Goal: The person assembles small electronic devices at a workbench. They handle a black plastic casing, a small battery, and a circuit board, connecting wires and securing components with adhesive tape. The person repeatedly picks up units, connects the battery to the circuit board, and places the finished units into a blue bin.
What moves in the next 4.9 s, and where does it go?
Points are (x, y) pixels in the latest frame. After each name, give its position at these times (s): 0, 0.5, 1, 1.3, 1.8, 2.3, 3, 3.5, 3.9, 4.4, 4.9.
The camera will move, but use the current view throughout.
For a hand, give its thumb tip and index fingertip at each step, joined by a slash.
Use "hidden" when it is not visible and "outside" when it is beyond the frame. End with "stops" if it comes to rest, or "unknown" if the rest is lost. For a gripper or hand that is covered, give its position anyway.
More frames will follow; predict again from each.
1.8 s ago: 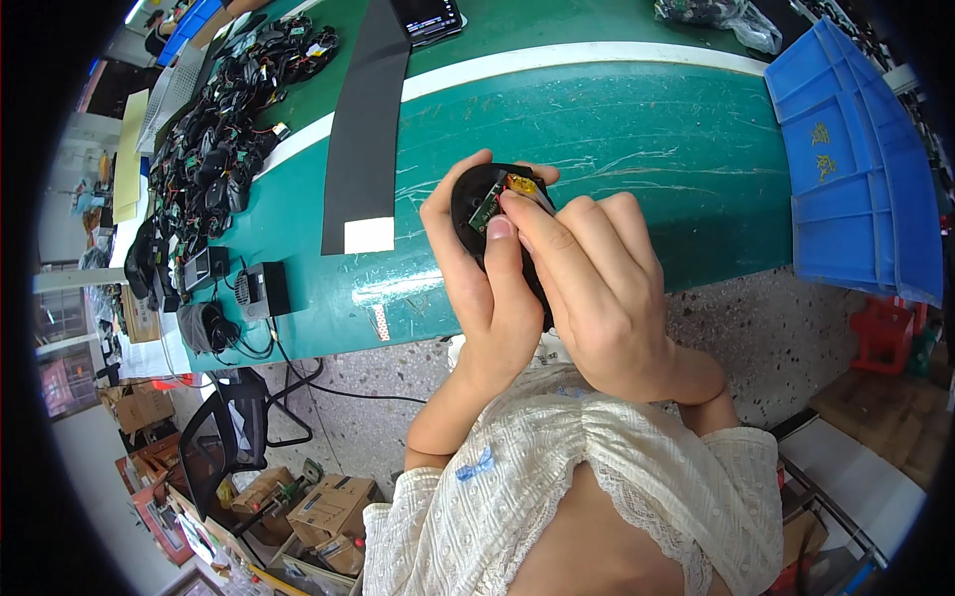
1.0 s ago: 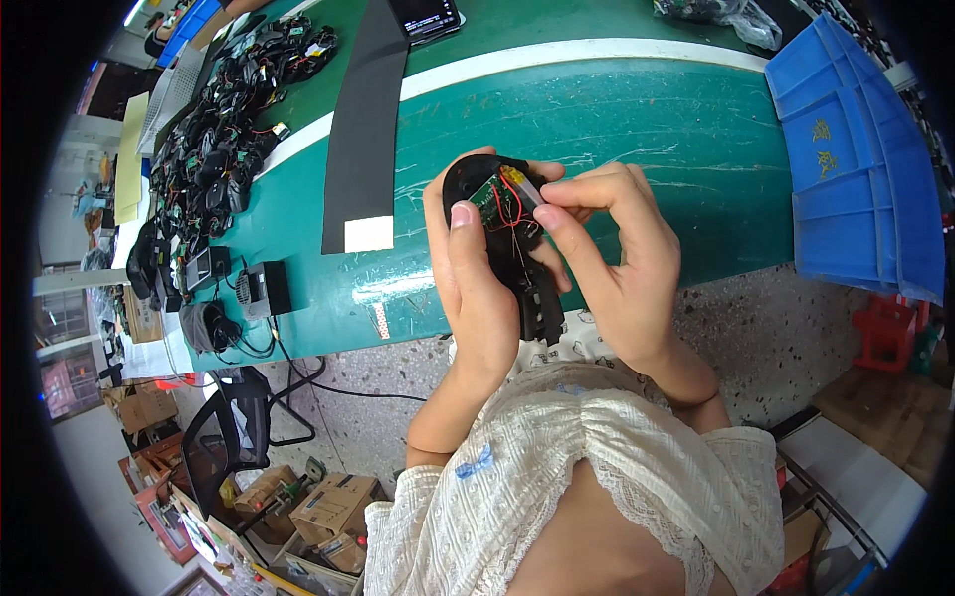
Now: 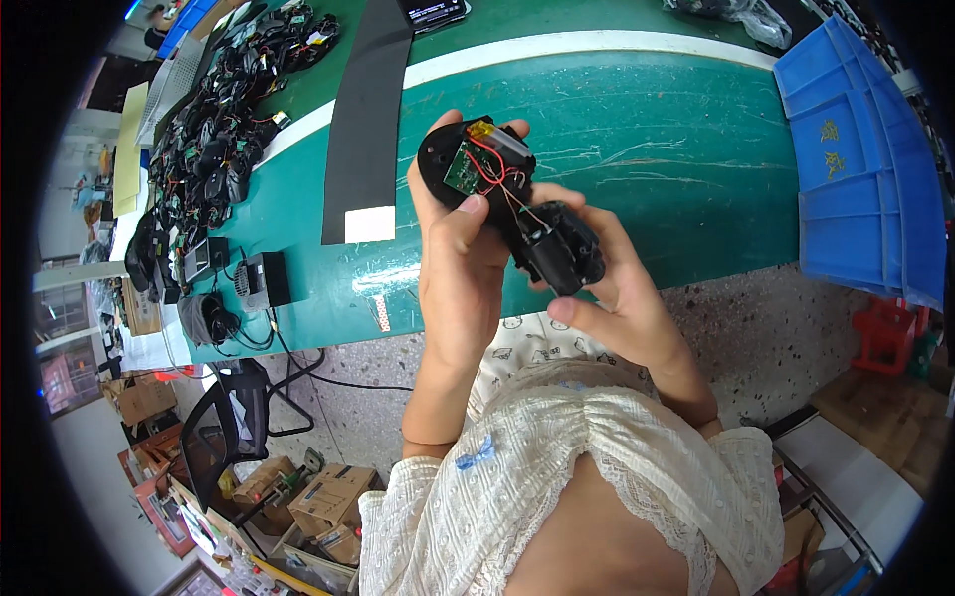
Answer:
black plastic device with circuit board and wired battery: (510, 206) (556, 219) (559, 186) (572, 185) (897, 301) (901, 201) hidden hidden hidden hidden hidden
left hand: (476, 193)/(467, 117) (497, 197)/(467, 127) (518, 173)/(524, 159) (532, 160)/(536, 131) (660, 209)/(674, 204) (593, 130)/(613, 128) (590, 133)/(609, 129) (588, 134)/(610, 131) (594, 134)/(613, 130) (604, 132)/(627, 130) (335, 150)/(341, 136)
right hand: (556, 296)/(558, 210) (615, 264)/(588, 227) (607, 225)/(597, 179) (599, 226)/(593, 191) (899, 353)/(888, 305) (913, 191)/(905, 208) (856, 188)/(855, 199) (858, 198)/(856, 206) (864, 204)/(860, 211) (883, 203)/(879, 207) (921, 277)/(909, 254)

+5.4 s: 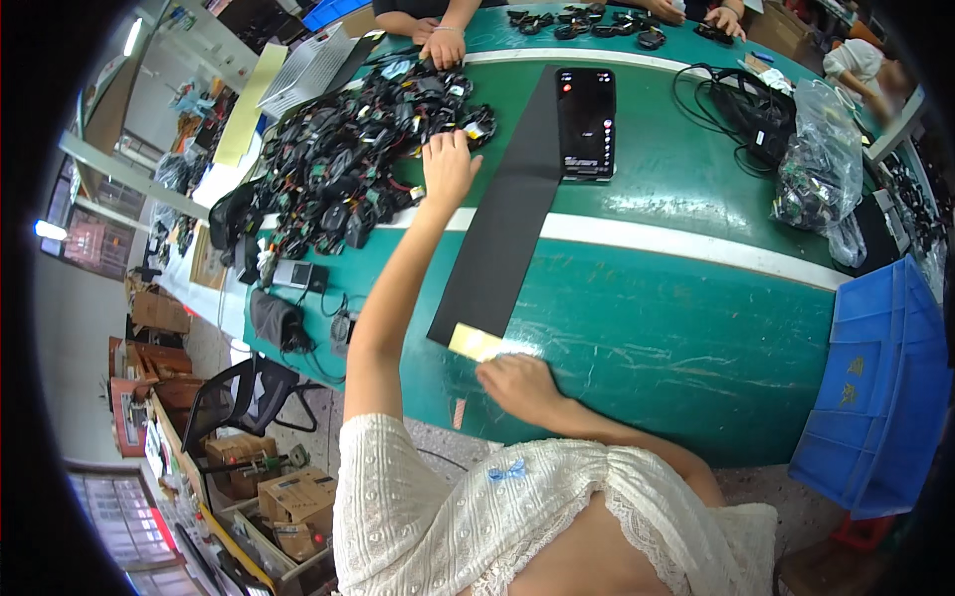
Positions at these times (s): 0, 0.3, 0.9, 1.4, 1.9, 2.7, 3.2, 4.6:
black plastic device with circuit board and wired battery: (470, 127) (476, 123) (436, 132) (426, 231) (334, 337) (409, 315) (423, 311) (592, 293)
small white paper scrap: hidden hidden (475, 269) (475, 269) (480, 266) (477, 271) hidden (454, 313)
left hand: (476, 159)/(460, 136) (484, 146)/(469, 114) (456, 149)/(423, 109) (455, 255)/(391, 193) (377, 336)/(303, 311) (441, 330)/(377, 288) (445, 331)/(390, 286) (593, 321)/(582, 266)
right hand: (485, 382)/(490, 378) (487, 381)/(489, 377) (491, 370)/(494, 368) (517, 288)/(518, 277) (487, 265)/(486, 254) (478, 266)/(482, 262) (461, 276)/(462, 274) (599, 153)/(600, 146)

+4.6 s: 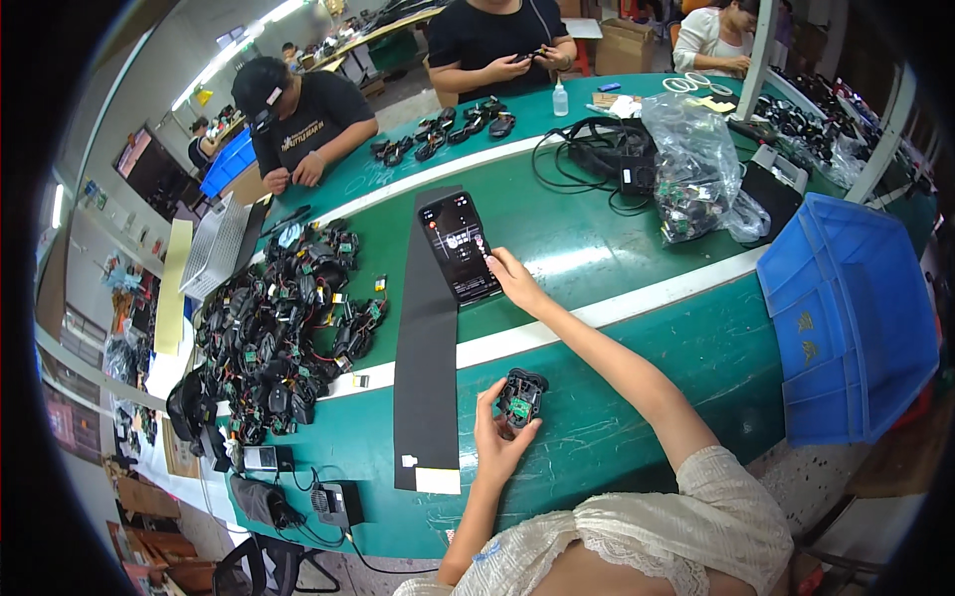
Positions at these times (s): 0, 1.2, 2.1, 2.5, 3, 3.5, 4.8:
black plastic device with circuit board and wired battery: (521, 399) (586, 402) (589, 425) (585, 426) (581, 428) (565, 401) (518, 385)
left hand: (535, 419)/(504, 378) (549, 396)/(566, 386) (583, 425)/(587, 392) (565, 402)/(588, 396) (561, 395)/(595, 393) (539, 387)/(574, 378) (491, 374)/(522, 353)
right hand: (487, 262)/(487, 254) (598, 369)/(589, 327) (619, 376)/(602, 343) (605, 375)/(590, 341) (597, 365)/(577, 355) (583, 383)/(567, 382) (560, 429)/(539, 445)

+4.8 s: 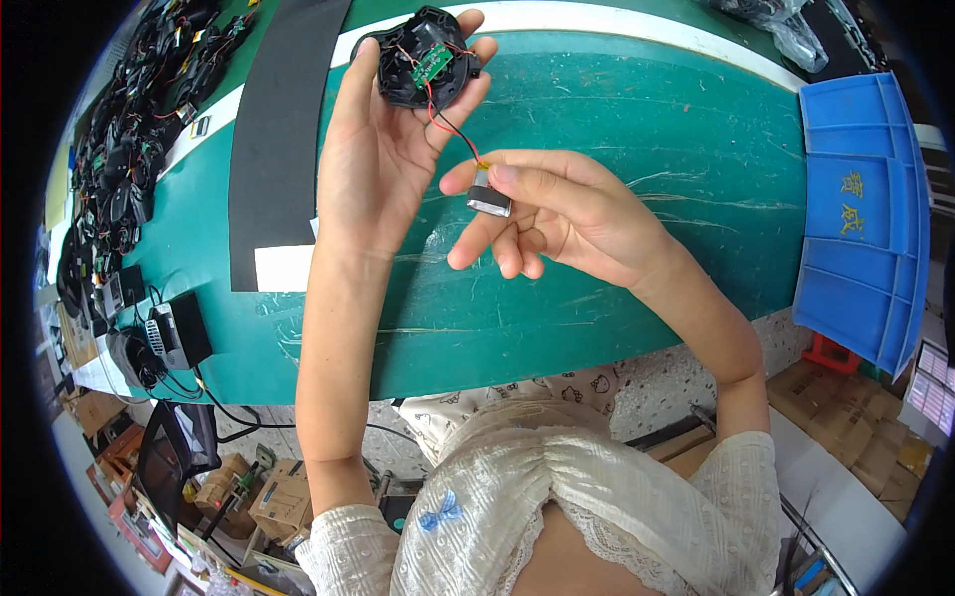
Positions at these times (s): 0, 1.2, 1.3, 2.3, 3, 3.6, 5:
black plastic device with circuit board and wired battery: (425, 61) (481, 117) (498, 129) (498, 115) (510, 151) (477, 111) (480, 119)
left hand: (372, 39)/(447, 25) (468, 92)/(501, 60) (496, 126)/(522, 75) (507, 108)/(509, 77) (529, 141)/(540, 95) (490, 104)/(486, 85) (488, 99)/(495, 81)
right hand: (508, 159)/(456, 196) (610, 64)/(561, 65) (614, 62)/(546, 76) (573, 123)/(549, 110) (513, 206)/(515, 174) (496, 210)/(494, 168) (534, 115)/(501, 106)

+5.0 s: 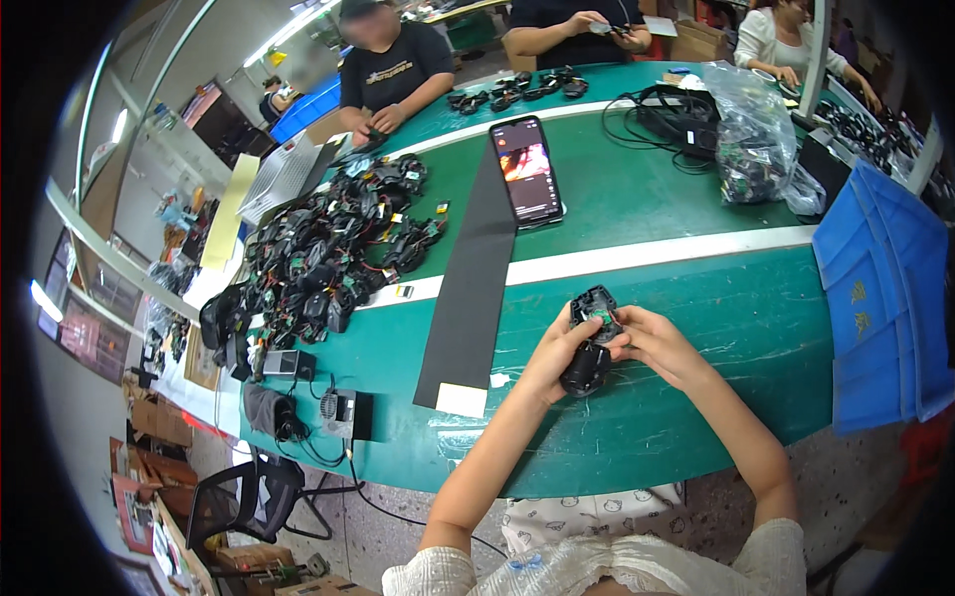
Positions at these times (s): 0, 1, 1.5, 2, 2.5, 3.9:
black plastic device with circuit board and wired battery: (592, 328) (594, 332) (599, 336) (610, 342) (604, 337) (624, 326)
left hand: (596, 317)/(600, 305) (597, 324)/(598, 311) (607, 330)/(609, 320) (614, 334)/(616, 327) (609, 334)/(613, 325) (619, 332)/(621, 294)
right hand: (621, 324)/(604, 320) (622, 328)/(627, 316) (620, 329)/(625, 312) (627, 324)/(635, 315) (624, 324)/(628, 313) (643, 319)/(653, 317)

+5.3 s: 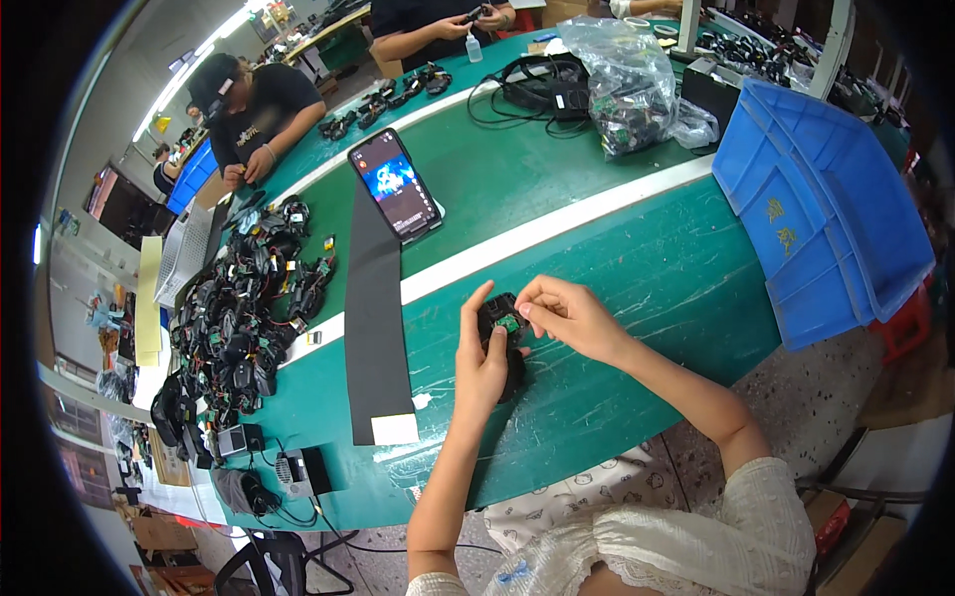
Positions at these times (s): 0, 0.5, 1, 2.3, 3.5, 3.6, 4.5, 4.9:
right hand: (525, 309)/(524, 311) (531, 312)/(515, 307) (533, 310)/(525, 300) (529, 314)/(518, 296) (543, 298)/(530, 284) (541, 301)/(528, 286) (542, 300)/(529, 286) (543, 295)/(532, 280)

